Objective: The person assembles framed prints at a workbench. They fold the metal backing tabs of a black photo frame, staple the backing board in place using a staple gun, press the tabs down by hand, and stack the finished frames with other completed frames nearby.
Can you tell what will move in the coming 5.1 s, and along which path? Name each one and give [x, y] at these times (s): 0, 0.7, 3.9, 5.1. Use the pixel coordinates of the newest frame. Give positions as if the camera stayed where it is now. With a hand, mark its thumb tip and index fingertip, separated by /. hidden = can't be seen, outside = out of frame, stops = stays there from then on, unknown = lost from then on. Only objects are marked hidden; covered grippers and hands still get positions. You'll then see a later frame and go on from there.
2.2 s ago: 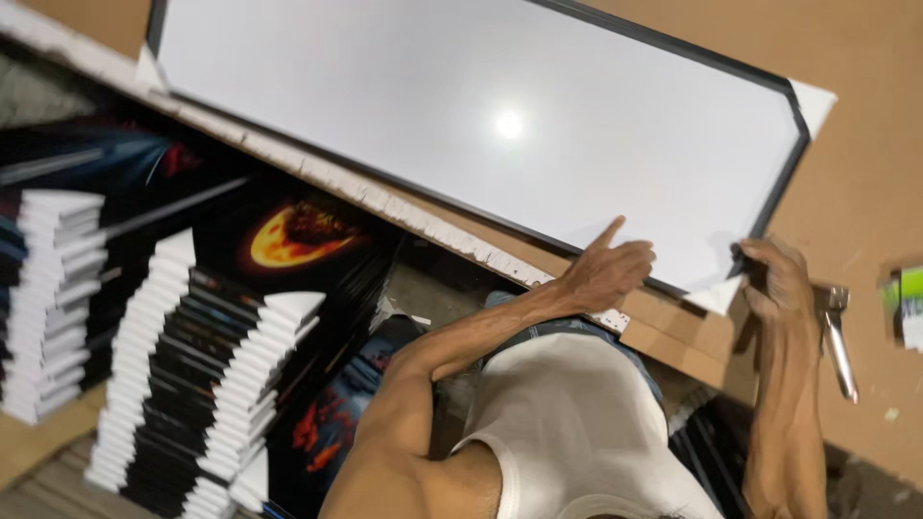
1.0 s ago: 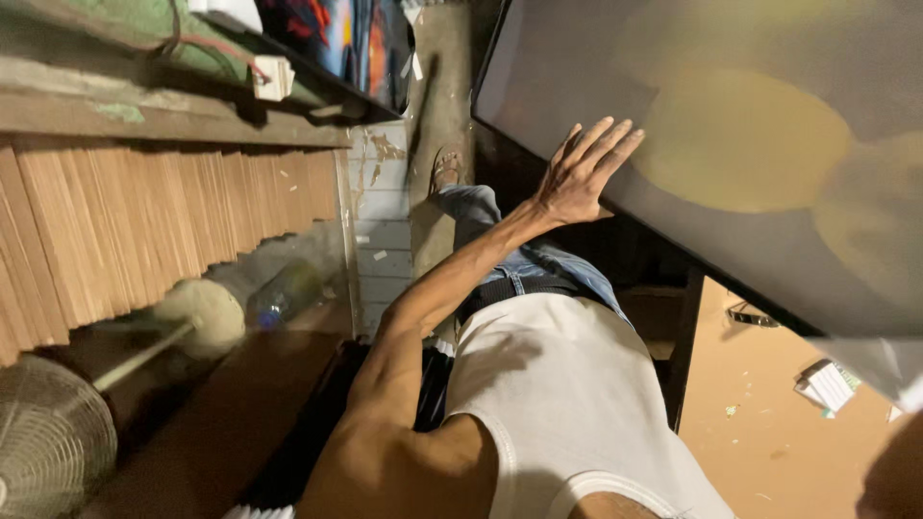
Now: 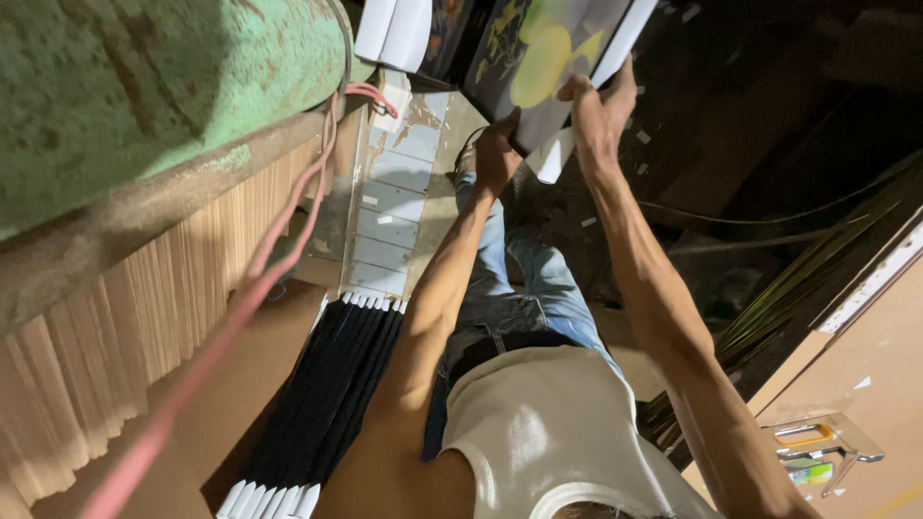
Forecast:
black-framed green vase print: [555, 58] outside outside hidden
left hand: [540, 122]/[529, 101] [458, 27]/[439, 60] outside outside
right hand: [574, 81]/[593, 42] [539, 83]/[528, 58] outside [703, 452]/[723, 477]

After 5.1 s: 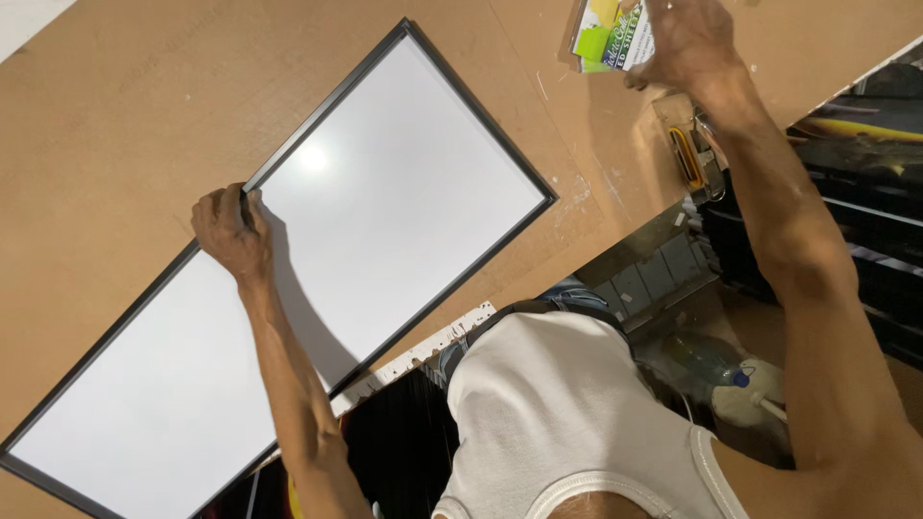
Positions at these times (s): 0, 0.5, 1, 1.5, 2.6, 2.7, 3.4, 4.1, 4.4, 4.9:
black frame with white backing: [281, 296] [282, 285] [369, 243] [369, 243] [308, 265] [305, 266] [303, 264] [275, 309] [275, 322] [302, 291]
green and white printed card: [611, 35] [628, 41] [529, 115] [470, 63] [434, 54] [433, 54] [431, 62] [435, 56] [444, 51] [426, 46]
left hand: [253, 197]/[240, 193] [280, 197]/[263, 186] [489, 97]/[490, 96] [425, 61]/[420, 75] [397, 58]/[395, 57] [397, 59]/[396, 58] [423, 81]/[413, 59] [438, 78]/[421, 46] [464, 81]/[428, 37] [451, 65]/[422, 47]
right hand: [636, 79]/[651, 15] [645, 85]/[666, 37] [569, 150]/[557, 74] [502, 63]/[500, 4] [464, 74]/[462, 52] [464, 75]/[461, 52] [470, 79]/[462, 75] [458, 77]/[458, 66] [476, 51]/[468, 55] [688, 147]/[711, 122]

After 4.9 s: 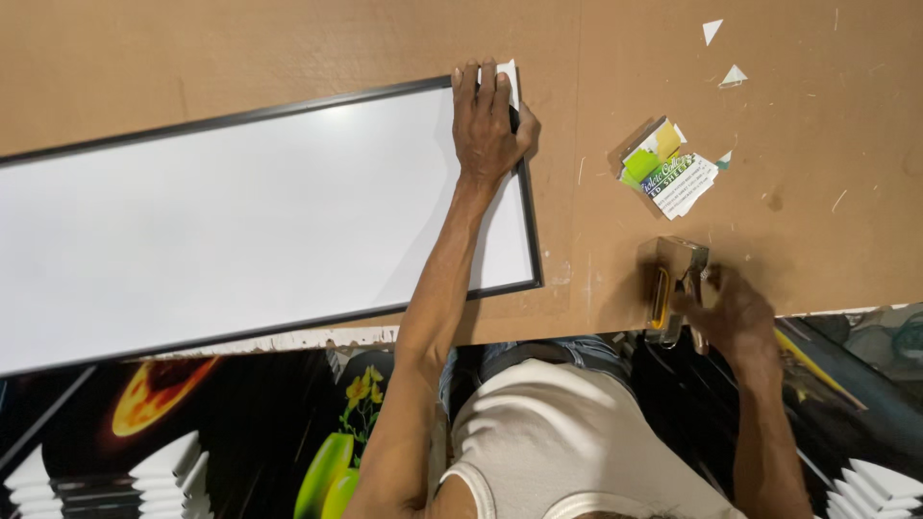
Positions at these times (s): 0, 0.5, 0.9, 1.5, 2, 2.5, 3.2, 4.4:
metal staple gun: [678, 291] [694, 174] [596, 66] [579, 72] [601, 52] [710, 98] hidden hidden
green and white printed card: [506, 78] [507, 78] [511, 78] [503, 77] [512, 81] [512, 102] [512, 102] hidden
green and white printed card: hidden hidden hidden hidden hidden [663, 167] [673, 182] [530, 267]
left hand: [518, 106]/[502, 76] [520, 110]/[508, 83] [527, 116]/[516, 90] [524, 104]/[515, 86] [527, 113]/[514, 87] [517, 236]/[512, 222] [563, 288]/[554, 263] [517, 308]/[511, 295]
right hand: [670, 296]/[698, 285] [712, 230]/[699, 200] [647, 76]/[630, 56] [628, 63]/[601, 54] [635, 86]/[637, 54] [669, 211]/[708, 159] [654, 244]/[703, 199] [549, 256]/[551, 250]

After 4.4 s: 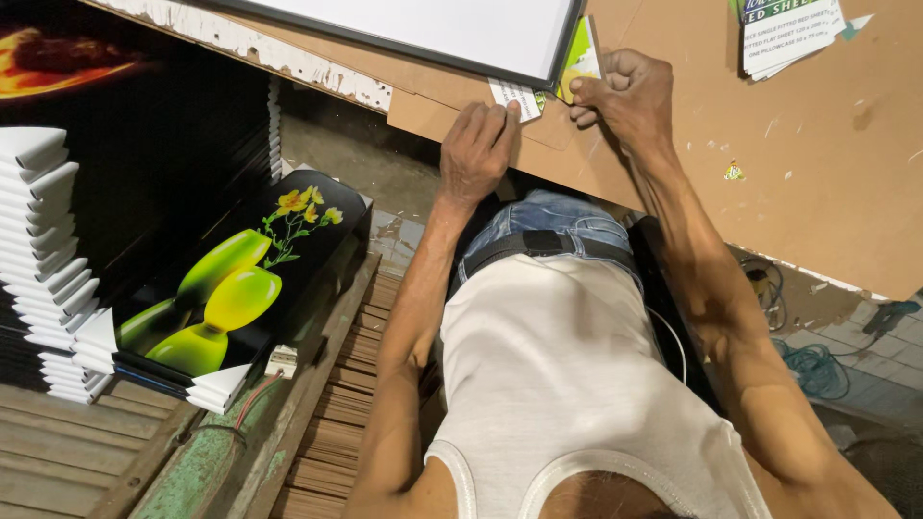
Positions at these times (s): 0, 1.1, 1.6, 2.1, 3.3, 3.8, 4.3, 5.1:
metal staple gun: hidden hidden hidden hidden hidden hidden outside [578, 174]
green and white printed card: [548, 84] [544, 91] [549, 94] [557, 97] [559, 94] [550, 105] [552, 112] [571, 117]
left hand: [511, 128]/[513, 103] [518, 132]/[518, 113] [517, 134]/[519, 114] [519, 136]/[521, 116] [542, 108]/[543, 95] [512, 126]/[528, 119] [513, 128]/[532, 127] [528, 138]/[556, 130]
right hand: [576, 80]/[582, 77] [575, 88]/[578, 58] [579, 93]/[582, 56] [578, 103]/[582, 61] [563, 119]/[572, 115] unknown

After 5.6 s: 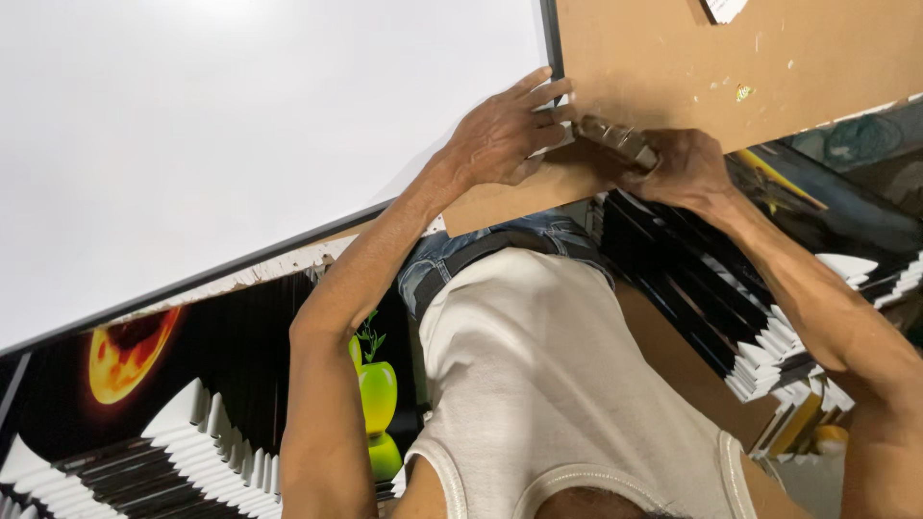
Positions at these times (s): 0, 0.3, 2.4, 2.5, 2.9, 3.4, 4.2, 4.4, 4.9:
black frame with white backing: [231, 123] [231, 123] outside outside [46, 46] [58, 58] [94, 54] stops
metal staple gun: [620, 144] [666, 83] [686, 90] stops
green and white printed card: [564, 123] outside stops
right hand: [625, 171]/[634, 147] [662, 109]/[684, 71] [486, 76]/[497, 75] [537, 27]/[548, 40] [402, 174]/[394, 164] outside [668, 13]/outside outside outside

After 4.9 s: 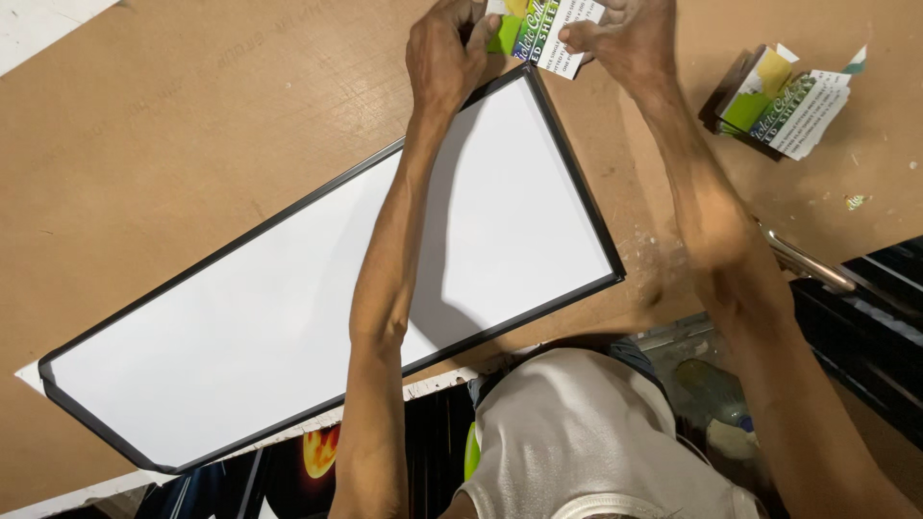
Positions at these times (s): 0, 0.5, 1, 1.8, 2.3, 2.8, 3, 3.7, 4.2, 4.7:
black frame with white backing: [332, 281] [332, 281] [332, 281] [325, 297] [306, 324] [337, 296] stops
metal staple gun: [800, 262] [800, 262] [800, 262] [800, 262] [800, 262] [800, 262] [740, 205] [599, 17] [590, 22] [583, 20]
green and white printed card: [541, 29] [533, 58] [534, 74] [525, 80] [536, 74] [521, 62] [520, 63] [529, 72] stops
left hand: [492, 17]/[481, 33] [493, 58]/[486, 54] [497, 85]/[492, 69] [519, 88]/[515, 66] [577, 99]/[524, 60] [540, 75]/[516, 58] [536, 72]/[515, 58] [561, 87]/[543, 74] stops
right hand: [564, 24]/[578, 2] [555, 73]/[561, 52] [557, 96]/[554, 78] [542, 103]/[539, 75] [560, 70]/[562, 61] [734, 204]/[750, 150] [755, 242]/[761, 218] outside outside outside

